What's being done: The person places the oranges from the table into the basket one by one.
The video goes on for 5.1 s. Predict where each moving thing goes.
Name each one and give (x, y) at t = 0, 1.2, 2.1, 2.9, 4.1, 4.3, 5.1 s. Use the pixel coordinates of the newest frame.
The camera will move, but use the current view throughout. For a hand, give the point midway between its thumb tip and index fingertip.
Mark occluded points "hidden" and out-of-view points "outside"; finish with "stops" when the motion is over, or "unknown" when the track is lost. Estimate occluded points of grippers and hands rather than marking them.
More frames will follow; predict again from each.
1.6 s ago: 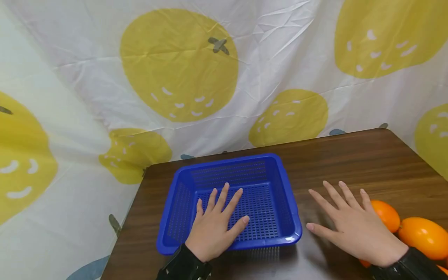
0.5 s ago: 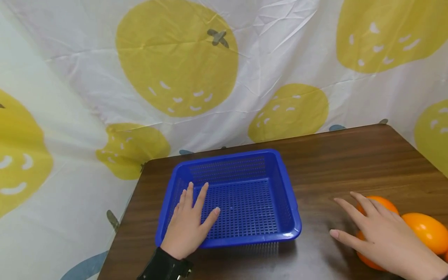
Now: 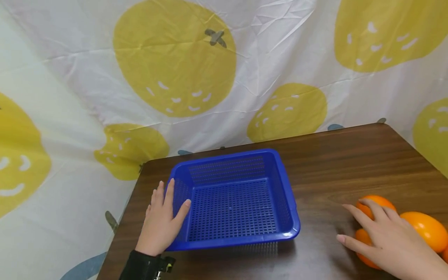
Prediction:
orange: (372, 248) (372, 248) (371, 247) (367, 244) (349, 224) (347, 221) (330, 212)
left hand: (182, 186) (172, 207) (170, 209) stops
right hand: (328, 215) (334, 233) (344, 240) (340, 237) (323, 219) (321, 216) (307, 206)

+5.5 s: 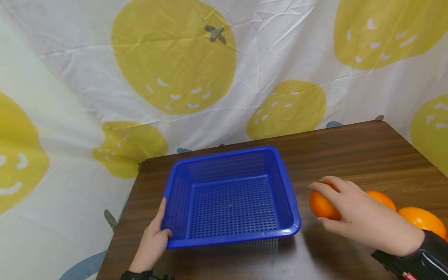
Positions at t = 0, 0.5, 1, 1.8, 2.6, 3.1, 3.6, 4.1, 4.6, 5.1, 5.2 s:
orange: (327, 202) (318, 198) (300, 196) (286, 196) (273, 200) (265, 203) (264, 205) (263, 208) (264, 210) stops
right hand: (303, 199) (294, 197) (279, 195) (268, 194) (256, 198) (250, 201) (247, 204) (248, 207) (248, 209) stops

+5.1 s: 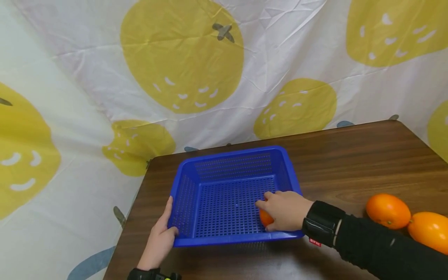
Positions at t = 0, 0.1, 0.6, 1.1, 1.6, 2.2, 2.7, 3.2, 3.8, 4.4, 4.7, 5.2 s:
right hand: (255, 212) (256, 212) (255, 213) (254, 212) (251, 210) (250, 206) (258, 199) (277, 190) (290, 189) (302, 188) (311, 188) (329, 187)

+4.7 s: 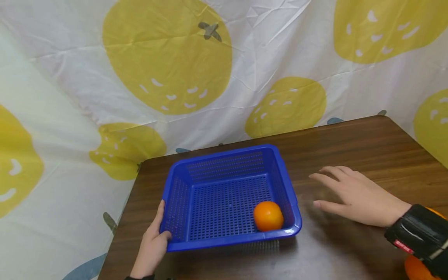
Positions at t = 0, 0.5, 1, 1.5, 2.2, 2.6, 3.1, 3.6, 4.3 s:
orange: (378, 206) (378, 206) (378, 206) (378, 206) (378, 206) (377, 204) (377, 204) (373, 202) (355, 193)
right hand: (302, 187) (320, 185) (329, 185) (332, 191) (338, 198) (341, 201) (342, 203) (339, 200) (324, 193)

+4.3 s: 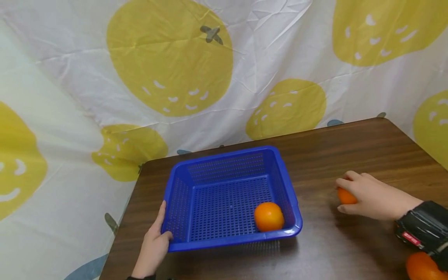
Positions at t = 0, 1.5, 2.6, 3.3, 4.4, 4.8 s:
orange: (355, 194) (312, 173) (278, 175) (267, 178) (263, 185) (264, 188)
right hand: (324, 195) (286, 179) (257, 182) (248, 183) (244, 189) (245, 190)

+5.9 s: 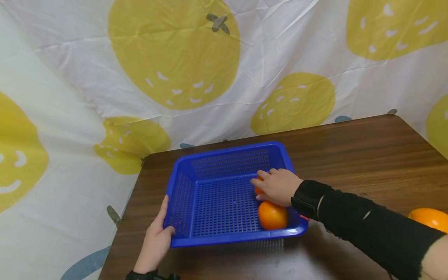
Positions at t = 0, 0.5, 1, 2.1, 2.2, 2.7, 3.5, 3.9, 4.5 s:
right hand: (248, 187) (249, 186) (246, 183) (256, 186) (259, 187) (278, 193) (326, 193) (358, 199) (381, 220)

